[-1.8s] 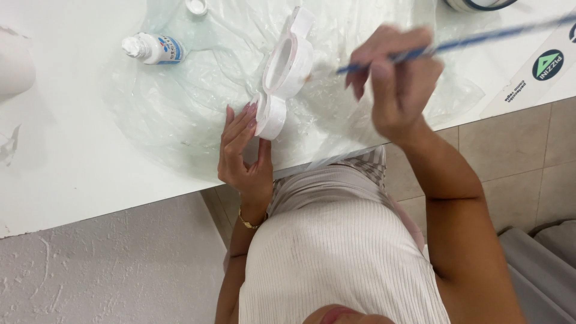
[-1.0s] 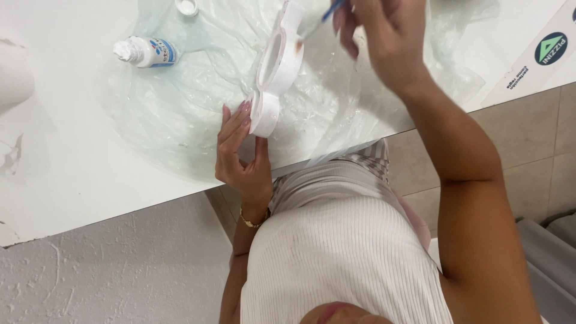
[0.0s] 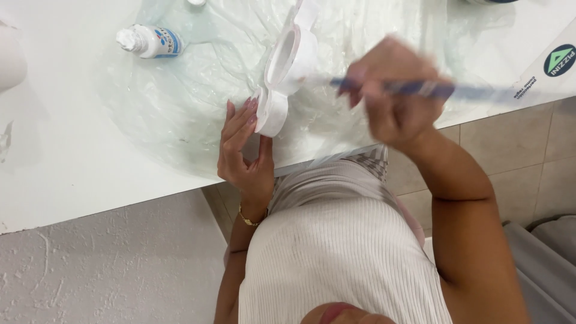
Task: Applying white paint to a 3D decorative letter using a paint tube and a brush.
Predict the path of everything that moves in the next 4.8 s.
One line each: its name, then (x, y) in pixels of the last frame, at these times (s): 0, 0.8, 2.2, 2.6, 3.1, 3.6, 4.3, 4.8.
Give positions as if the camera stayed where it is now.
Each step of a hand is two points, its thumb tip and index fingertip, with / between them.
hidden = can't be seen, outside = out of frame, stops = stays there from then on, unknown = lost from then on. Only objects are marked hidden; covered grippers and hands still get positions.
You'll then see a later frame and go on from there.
blue paintbrush: (414, 88) (376, 139) (379, 106) (409, 83) (386, 89) (361, 187) (350, 180) (404, 83)
right hand: (367, 73)/(365, 86) (332, 133)/(323, 121) (324, 108)/(315, 112) (341, 93)/(328, 97) (340, 106)/(326, 101) (317, 159)/(313, 151) (311, 168)/(306, 164) (338, 103)/(326, 98)

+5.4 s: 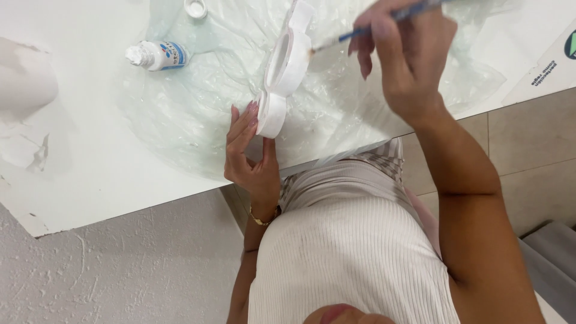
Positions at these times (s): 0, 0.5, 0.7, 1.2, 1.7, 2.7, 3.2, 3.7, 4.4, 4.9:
white 3D decorative letter: (285, 69) (284, 70) (278, 71) (152, 151) (152, 142) (106, 200) (151, 156) (151, 179) (157, 169) (163, 171)
blue paintbrush: (387, 20) (337, 6) outside outside (129, 24) (185, 110) (191, 74) (192, 61) (187, 63) (194, 64)
small white paint bottle with blue label: (158, 56) (158, 56) (158, 56) (158, 56) (158, 56) (177, 83) (162, 83) (166, 75) (175, 86) (179, 83)
left hand: (264, 124)/(255, 126) (266, 122)/(253, 126) (262, 124)/(249, 125) (158, 190)/(131, 195) (153, 184)/(131, 187) (140, 217)/(110, 209) (172, 185)/(151, 174) (170, 203)/(139, 195) (178, 198)/(144, 205) (174, 211)/(146, 208)
right hand: (381, 15)/(353, 37) outside outside outside (113, 19)/(135, 33) (195, 104)/(198, 115) (166, 97)/(156, 75) (175, 92)/(160, 62) (186, 103)/(172, 74) (191, 99)/(181, 72)

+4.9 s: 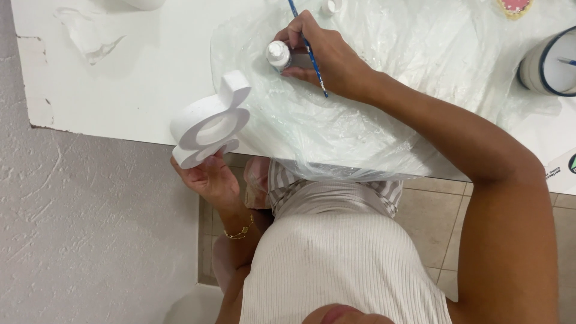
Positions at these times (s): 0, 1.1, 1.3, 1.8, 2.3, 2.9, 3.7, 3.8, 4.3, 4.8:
white 3D decorative letter: (212, 122) (310, 126) (330, 126) (325, 128) (324, 129) (324, 127) (323, 126) (323, 126) (298, 133) (200, 106)
blue paintbrush: (308, 47) (503, 120) (450, 130) (455, 155) (470, 109) (438, 179) (420, 195) (446, 179) (469, 160) (293, 105)
left hand: (203, 162)/(177, 148) (286, 153)/(267, 144) (301, 148)/(291, 145) (298, 145)/(290, 149) (292, 147)/(286, 147) (296, 150)/(288, 150) (296, 148)/(286, 148) (297, 149)/(286, 149) (277, 151)/(266, 146) (229, 134)/(209, 119)
right hand: (283, 73)/(298, 47) (514, 124)/(477, 93) (459, 127)/(423, 121) (437, 145)/(411, 133) (440, 107)/(414, 109) (393, 161)/(379, 150) (388, 165)/(377, 150) (388, 168)/(377, 153) (447, 139)/(415, 140) (280, 103)/(276, 101)

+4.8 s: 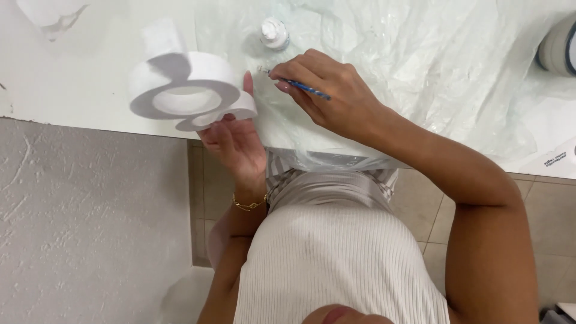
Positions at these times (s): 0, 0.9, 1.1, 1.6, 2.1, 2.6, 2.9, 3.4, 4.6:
white 3D decorative letter: (187, 86) (200, 106) (199, 106) (207, 95) (287, 118) (309, 116) (307, 113) stops
blue paintbrush: (295, 84) (374, 12) (369, 10) outside (491, 12) (456, 80) (452, 78) (433, 64) (456, 93)
left hand: (222, 118)/(198, 101) (221, 134)/(194, 113) (220, 137)/(193, 114) (220, 130)/(193, 110) (258, 140)/(238, 133) (270, 130)/(272, 124) (271, 128)/(271, 121) stops
right hand: (281, 81)/(276, 79) (331, 8)/(317, 15) (323, 8)/(311, 17) outside (541, 1)/outside (431, 82)/(413, 83) (423, 78)/(405, 82) (424, 63)/(400, 69) (426, 85)/(402, 93)

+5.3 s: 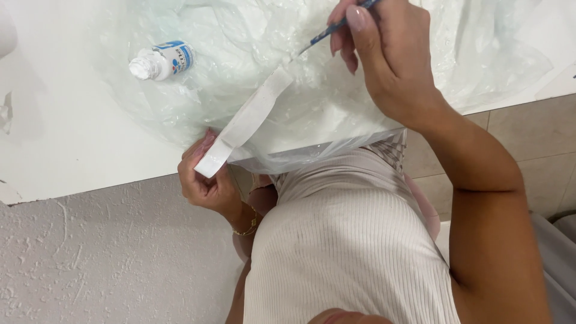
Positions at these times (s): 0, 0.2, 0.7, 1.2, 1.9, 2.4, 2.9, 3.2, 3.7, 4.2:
white 3D decorative letter: (247, 119) (248, 118) (245, 117) (244, 117) (211, 135) (222, 142) (228, 141) (227, 140) (273, 115) (269, 95)
blue paintbrush: (335, 28) (343, 29) (409, 72) (353, 132) (469, 87) (371, 59) (360, 62) (363, 53) (491, 57) (434, 53)
left hand: (214, 150)/(204, 150) (214, 150)/(204, 148) (210, 149)/(200, 148) (212, 148)/(199, 145) (208, 160)/(186, 140) (208, 157)/(197, 124) (211, 158)/(201, 127) (210, 159)/(198, 127) (251, 143)/(220, 117) (291, 142)/(283, 145)
right hand: (359, 5)/(335, 23) (362, 9)/(339, 28) (366, 68)/(361, 67) (320, 103)/(316, 103) (482, 80)/(459, 77) (347, 82)/(326, 92) (342, 86)/(320, 92) (356, 61)/(334, 68) (511, 46)/(488, 49) (386, 52)/(375, 52)

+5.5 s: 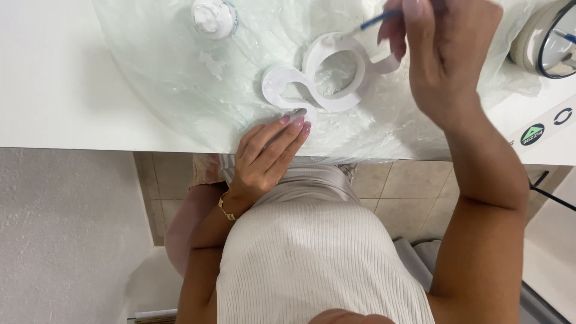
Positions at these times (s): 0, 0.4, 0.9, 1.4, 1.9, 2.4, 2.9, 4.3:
white 3D decorative letter: (324, 77) (324, 78) (327, 78) (328, 76) (330, 76) (330, 101) (330, 101) (325, 79)
blue paintbrush: (392, 15) (393, 33) (382, 21) (369, 23) (464, 41) (475, 44) (416, 105) (494, 56)
small white paint bottle with blue label: (214, 17) (214, 17) (214, 17) (214, 17) (214, 17) (214, 17) (243, 3) (282, 176)
left hand: (300, 122)/(307, 127) (303, 118)/(307, 126) (302, 123)/(307, 127) (302, 122)/(307, 127) (303, 120)/(308, 126) (218, 81)/(150, 29) (270, 18)/outside (287, 190)/(299, 157)
right hand: outside/(392, 14) (404, 15)/(384, 30) outside/(401, 25) (408, 3)/(388, 19) (448, 34)/(430, 40) (484, 36)/(483, 32) (402, 97)/(393, 81) (451, 43)/(423, 42)

